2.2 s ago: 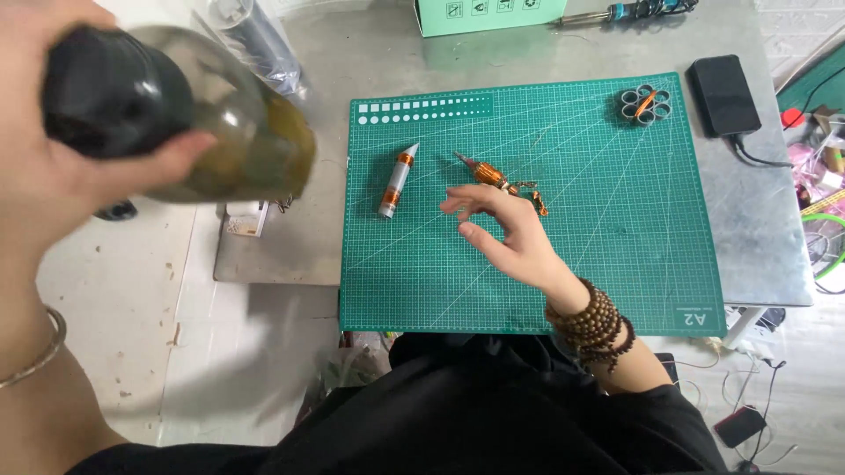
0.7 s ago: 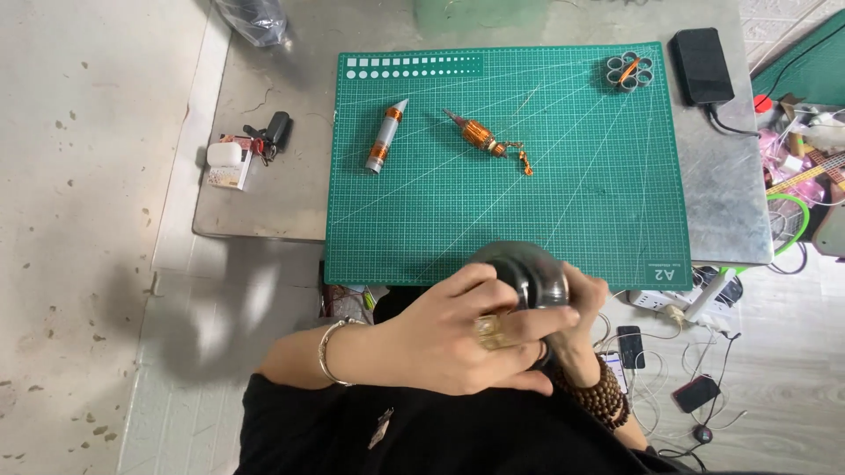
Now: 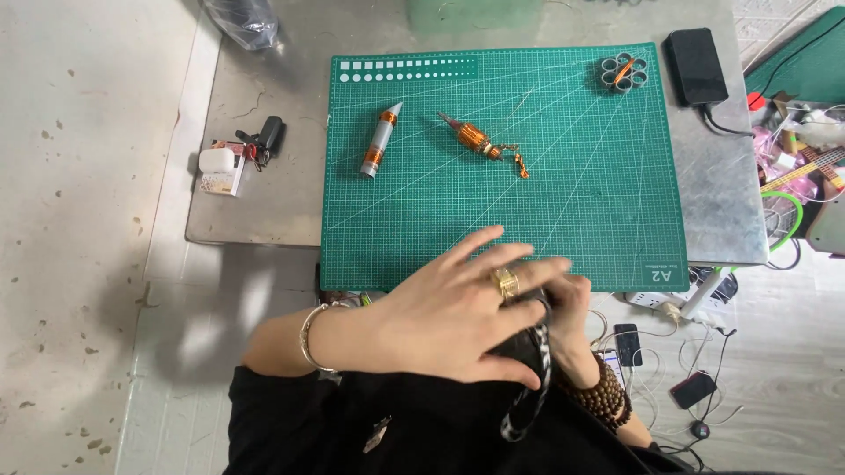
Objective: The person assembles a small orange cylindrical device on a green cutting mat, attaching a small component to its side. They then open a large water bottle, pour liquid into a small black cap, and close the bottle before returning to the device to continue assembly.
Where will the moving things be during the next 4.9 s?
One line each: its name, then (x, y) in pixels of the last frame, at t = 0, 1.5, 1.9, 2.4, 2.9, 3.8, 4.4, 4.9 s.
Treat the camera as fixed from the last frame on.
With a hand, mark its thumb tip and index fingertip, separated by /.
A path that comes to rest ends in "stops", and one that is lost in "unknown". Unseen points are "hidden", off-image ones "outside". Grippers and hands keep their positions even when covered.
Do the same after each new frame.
large translucent sports water bottle: (531, 323) (518, 302) (526, 312) (519, 312) (524, 316) (549, 326) (541, 327) (535, 323)
black bottle cap with lettered strap: (518, 340) (417, 200) (436, 205) (433, 197) stops
left hand: (534, 387)/(532, 311) (453, 220)/(430, 171) (437, 192)/(435, 169) (496, 345)/(506, 324) (508, 354)/(495, 331) (564, 430)/(611, 432) (511, 431)/(536, 447) (490, 423)/(476, 448)
right hand: (516, 286)/(528, 299) (523, 287)/(545, 305) (528, 288)/(546, 309) (521, 294)/(535, 306) (516, 304)/(531, 312) (566, 316)/(581, 322) (580, 300)/(556, 328) (550, 274)/(561, 316)

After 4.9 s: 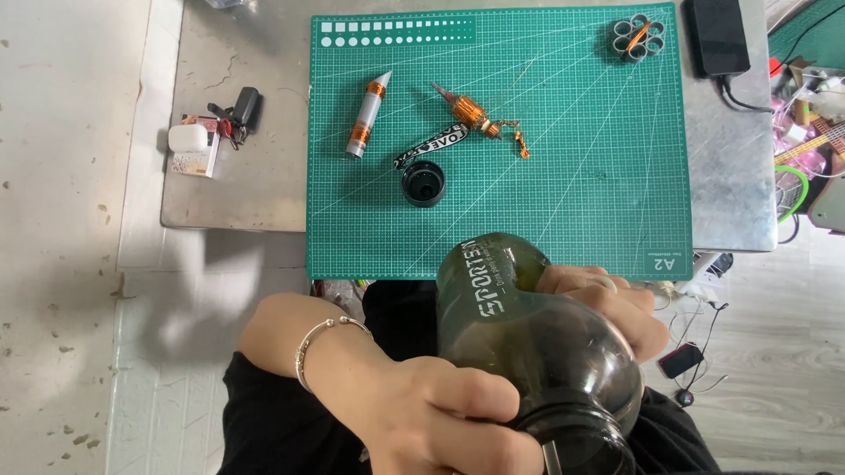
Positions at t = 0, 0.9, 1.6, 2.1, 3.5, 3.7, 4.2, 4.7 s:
large translucent sports water bottle: (535, 343) (529, 325) (527, 328) (530, 328) (528, 335) (527, 328) (543, 308) (543, 299)
left hand: (482, 470)/outside (507, 437)/(564, 445) (509, 446)/(565, 447) (479, 442)/(463, 468) (510, 433)/(524, 448) (534, 426)/(538, 431) (435, 210)/(424, 153) (439, 217)/(422, 164)
right hand: (552, 284)/(563, 329) (570, 287)/(543, 319) (618, 337)/(547, 321) (641, 369)/(546, 321) (540, 279)/(539, 326) (558, 301)/(544, 298) (567, 292)/(540, 268) (534, 282)/(539, 285)

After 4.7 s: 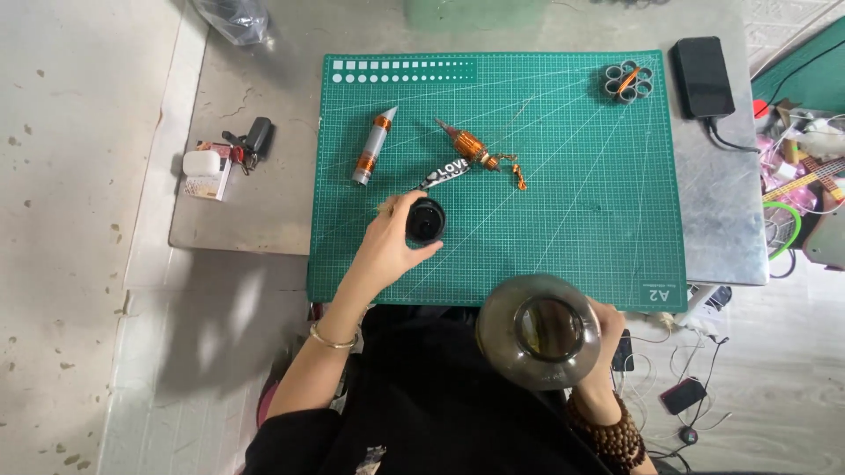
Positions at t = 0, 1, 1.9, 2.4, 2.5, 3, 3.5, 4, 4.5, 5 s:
large translucent sports water bottle: (537, 331) (513, 334) (512, 340) (488, 353) (478, 352) (471, 351) (476, 339) (469, 331) (476, 364) (472, 367)
black bottle cap with lettered strap: (424, 220) (475, 365) (504, 371) (473, 379) (462, 377) (450, 391) (453, 382) (459, 331) (453, 431) (447, 391)
left hand: (439, 247)/(424, 197) (500, 392)/(519, 319) (501, 401)/(527, 337) (480, 401)/(501, 331) (465, 394)/(498, 328) (478, 426)/(490, 360) (493, 407)/(481, 334) (427, 341)/(413, 277) (494, 458)/(513, 429) (479, 427)/(517, 356)
right hand: (528, 315)/(533, 318) (495, 326)/(519, 339) (497, 324)/(513, 338) (479, 327)/(492, 342) (476, 325)/(488, 341) (472, 316)/(481, 333) (462, 327)/(492, 348) (468, 325)/(491, 341) (471, 347)/(497, 355) (454, 344)/(475, 345)

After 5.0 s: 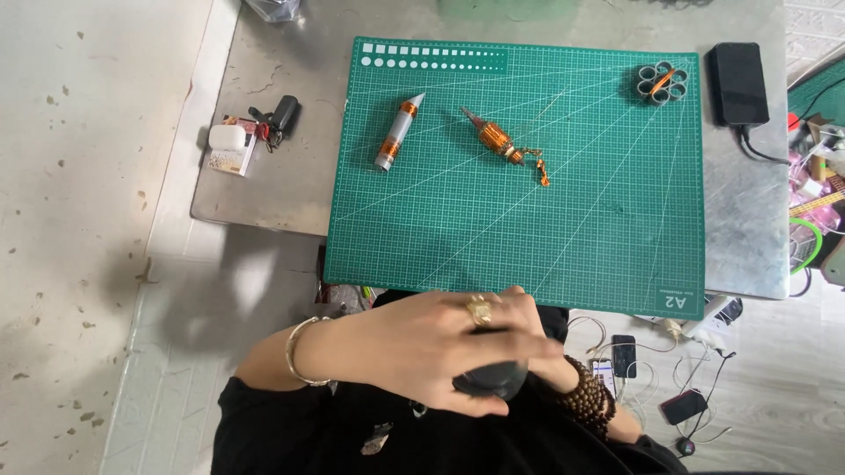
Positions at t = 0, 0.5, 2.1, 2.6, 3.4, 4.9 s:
large translucent sports water bottle: (491, 356) (420, 283) (247, 35) stops
black bottle cap with lettered strap: (486, 369) (379, 241) outside stops
left hand: (505, 411)/(551, 343) (405, 320)/(401, 224) unknown
right hand: (476, 332)/(496, 335) (497, 278)/(492, 252) (586, 282)/(563, 262) (717, 115)/(755, 95) (718, 114)/(753, 94) (527, 158)/(531, 148)

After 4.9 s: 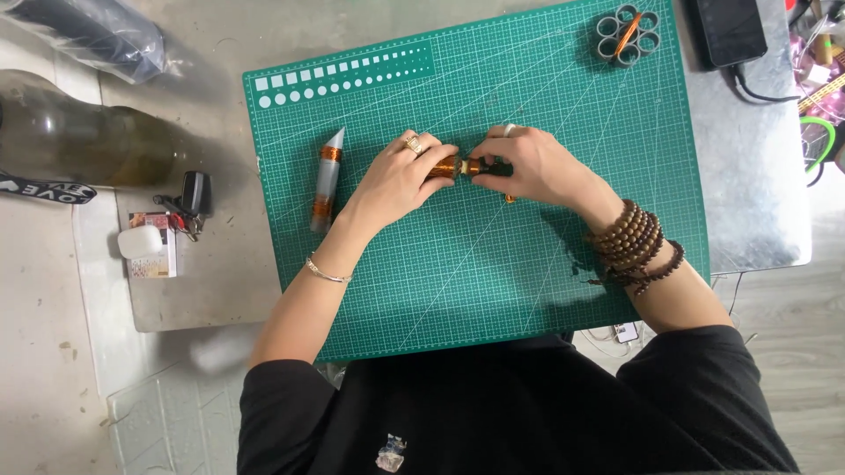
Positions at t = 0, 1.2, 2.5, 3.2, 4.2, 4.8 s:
orange copper-wound cylindrical rotor: (449, 166) (440, 143) stops
left hand: (454, 182)/(452, 154) (432, 139)/(454, 129) (428, 139)/(453, 119) (442, 150)/(455, 118) (438, 148)/(457, 134) (427, 141)/(450, 121)
right hand: (475, 180)/(479, 164) (454, 147)/(460, 155) (454, 146)/(458, 155) (455, 149)/(460, 155) stops

